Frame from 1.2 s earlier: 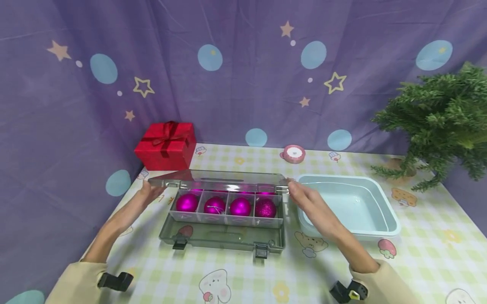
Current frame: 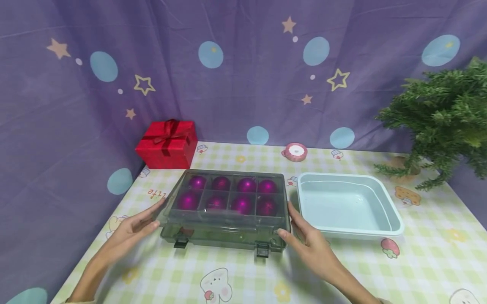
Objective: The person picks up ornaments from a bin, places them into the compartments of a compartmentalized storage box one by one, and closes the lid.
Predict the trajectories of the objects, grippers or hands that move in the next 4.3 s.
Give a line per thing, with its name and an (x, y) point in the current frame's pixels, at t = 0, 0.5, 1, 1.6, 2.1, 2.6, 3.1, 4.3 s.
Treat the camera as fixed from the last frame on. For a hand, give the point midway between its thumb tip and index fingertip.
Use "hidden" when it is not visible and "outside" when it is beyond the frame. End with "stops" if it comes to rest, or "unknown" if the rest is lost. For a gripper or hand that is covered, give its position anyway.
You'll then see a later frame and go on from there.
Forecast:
left hand: (156, 210) (160, 218) (162, 221) (163, 222) (166, 228) (167, 224) (167, 222) unknown
right hand: (279, 216) (277, 224) (275, 227) (276, 229) (270, 239) (270, 232) (269, 230) unknown

